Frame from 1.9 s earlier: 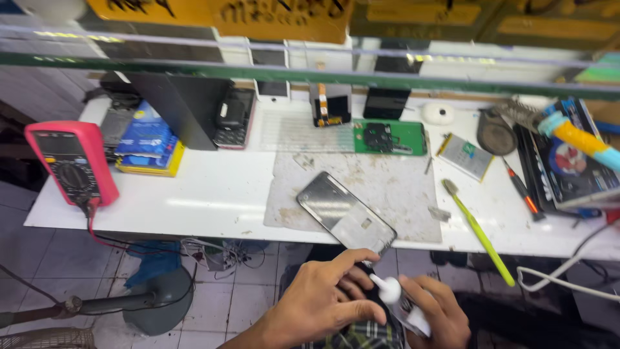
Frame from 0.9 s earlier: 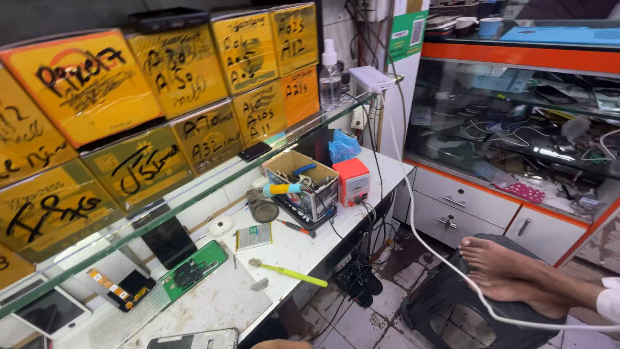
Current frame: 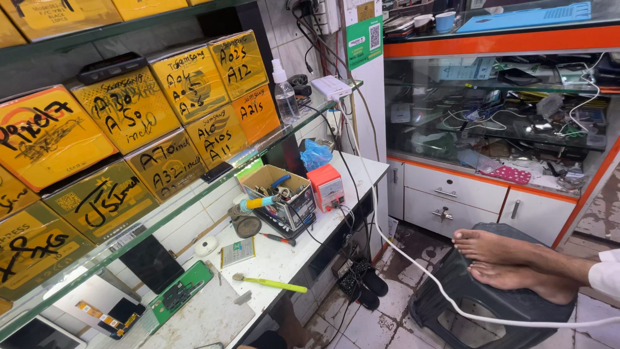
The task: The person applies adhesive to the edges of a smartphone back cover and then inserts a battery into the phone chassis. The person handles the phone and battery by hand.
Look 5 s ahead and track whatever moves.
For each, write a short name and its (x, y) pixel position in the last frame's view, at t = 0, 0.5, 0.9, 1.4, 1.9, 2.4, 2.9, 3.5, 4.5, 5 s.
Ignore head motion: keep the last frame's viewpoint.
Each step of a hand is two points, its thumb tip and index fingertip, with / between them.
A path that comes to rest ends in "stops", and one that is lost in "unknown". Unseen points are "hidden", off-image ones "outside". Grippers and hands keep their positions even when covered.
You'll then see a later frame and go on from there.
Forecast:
white glue tube: hidden hidden outside (225, 328) (207, 327) (223, 288) (202, 294) (192, 294) (208, 307) (192, 316)
small white glue cap: hidden hidden hidden hidden outside (154, 310) hidden hidden hidden hidden
left hand: (332, 268)/(324, 251) (328, 274)/(320, 257) (317, 322)/(314, 288) (209, 334)/(192, 306) outside (164, 301)/(155, 312) (173, 295)/(163, 311) (155, 312)/(148, 314) (129, 310)/(132, 320) (152, 313)/(147, 315)
right hand: (446, 259)/(432, 237) (439, 259)/(421, 236) (288, 331)/(276, 313) (238, 331)/(233, 319) (222, 332)/(222, 328) (221, 289)/(223, 288) (214, 296)/(216, 294) (213, 295)/(213, 292) (206, 309)/(209, 306) (203, 320)/(211, 313)

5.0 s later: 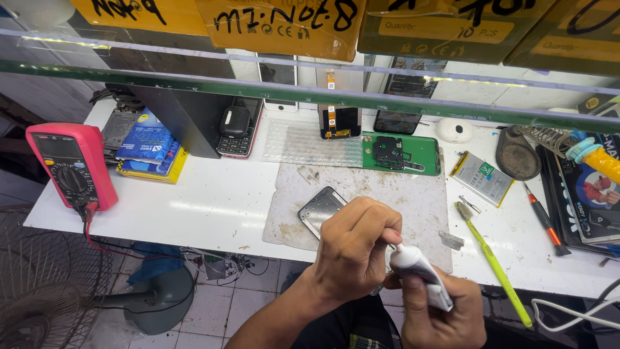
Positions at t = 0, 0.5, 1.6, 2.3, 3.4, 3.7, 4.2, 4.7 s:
white glue tube: (421, 273) (419, 279) (418, 256) (397, 275) (400, 289) (398, 287) (400, 276) (410, 247)
left hand: (392, 224)/(392, 230) (385, 230)/(392, 231) (334, 322)/(326, 300) (389, 297)/(385, 268) (382, 292)/(386, 275) (380, 293)/(385, 276) (388, 288)/(386, 270) (363, 293)/(361, 290)
right hand: (414, 271)/(425, 271) (410, 277)/(419, 277) (426, 268)/(423, 242) (401, 279)/(408, 269) (398, 285)/(403, 268) (399, 285)/(401, 271) (401, 281)/(403, 270) (418, 247)/(412, 244)

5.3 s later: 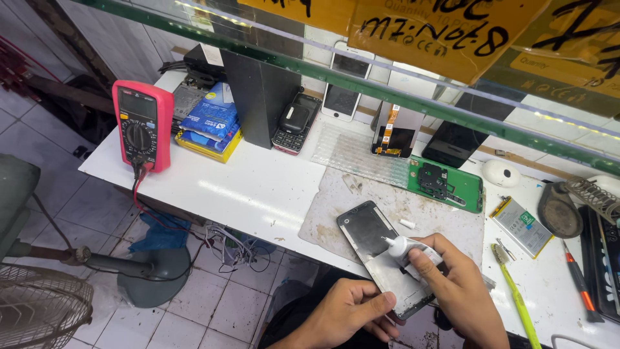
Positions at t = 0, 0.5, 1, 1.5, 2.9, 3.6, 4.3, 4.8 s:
white glue tube: (415, 254) (409, 248) (432, 269) (484, 257) (452, 267) (448, 267) stops
black and silver phone chassis: (386, 260) (392, 264) (406, 271) (402, 261) (406, 255) stops
left hand: (390, 297)/(396, 310) (336, 244)/(362, 248) (389, 241)/(393, 232) (402, 250)/(403, 240) (397, 257)/(396, 251) (397, 258)/(395, 251) (396, 257)/(395, 251) (395, 260)/(382, 259)
right hand: (410, 254)/(406, 254) (408, 247)/(398, 249) (430, 274)/(423, 264) (483, 260)/(487, 254) (445, 262)/(458, 258) (442, 261)/(455, 257) (441, 260)/(454, 257) (438, 258)/(449, 256)

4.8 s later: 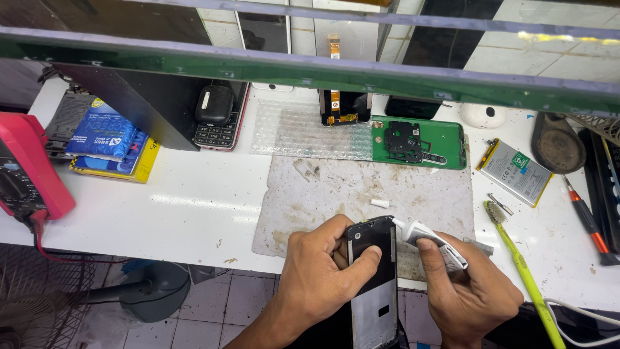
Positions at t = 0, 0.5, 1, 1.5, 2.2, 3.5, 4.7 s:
white glue tube: (434, 244) (433, 248) (434, 248) (433, 248) (431, 253) (428, 263) (432, 285)
right hand: (425, 237)/(439, 231) (426, 240)/(439, 234) (425, 239)/(438, 232) (424, 239)/(436, 231) (423, 240)/(437, 238) (424, 252)/(435, 258) (429, 275)/(436, 282)

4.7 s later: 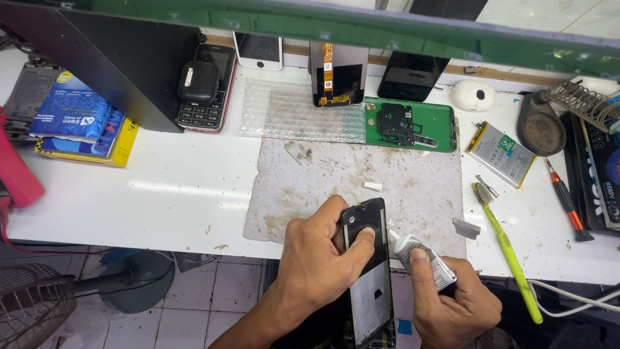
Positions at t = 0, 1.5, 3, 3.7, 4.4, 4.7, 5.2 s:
white glue tube: (424, 261) (430, 303) (433, 344) outside (469, 287) (406, 244) (399, 241)
black and silver phone chassis: (367, 270) (367, 275) (367, 282) (365, 282) (295, 230) (285, 221) (283, 217)
left hand: (368, 231)/(347, 239) (369, 236)/(348, 245) (368, 240)/(348, 249) (367, 242)/(348, 250) (269, 221)/(251, 239) (260, 212)/(245, 231) (262, 209)/(246, 228)
right hand: (421, 252)/(428, 259) (431, 292)/(432, 296) (431, 334)/(432, 337) (431, 347)/outside (459, 281)/(464, 269) (394, 230)/(402, 231) (389, 226)/(398, 227)

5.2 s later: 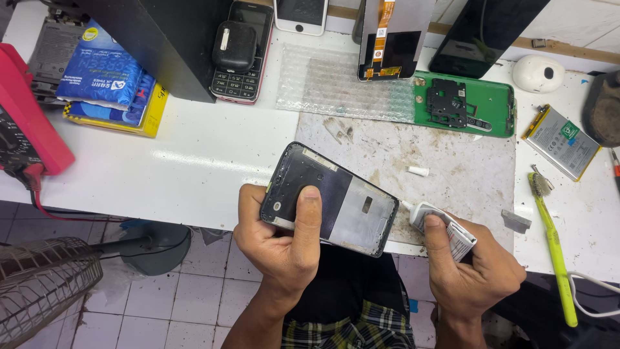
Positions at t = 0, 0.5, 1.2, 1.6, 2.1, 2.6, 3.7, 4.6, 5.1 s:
white glue tube: (444, 230) (443, 230) (446, 232) (444, 232) (445, 233) (446, 236) (459, 244) (447, 243) (449, 241)
black and silver phone chassis: (330, 200) (330, 200) (331, 202) (330, 202) (329, 203) (330, 204) (330, 203) (330, 217) (329, 216)
left hand: (309, 190)/(290, 208) (308, 192)/(291, 210) (309, 194)/(291, 217) (309, 195)/(291, 217) (308, 196)/(290, 217) (309, 198)/(291, 218) (310, 199)/(289, 219) (316, 219)/(287, 229) (316, 220)/(285, 230)
right hand: (435, 214)/(444, 215) (435, 213)/(444, 218) (439, 215)/(447, 222) (437, 215)/(445, 222) (438, 216)/(445, 225) (440, 218)/(445, 228) (457, 224)/(463, 229) (436, 226)/(444, 229) (436, 224)/(444, 227)

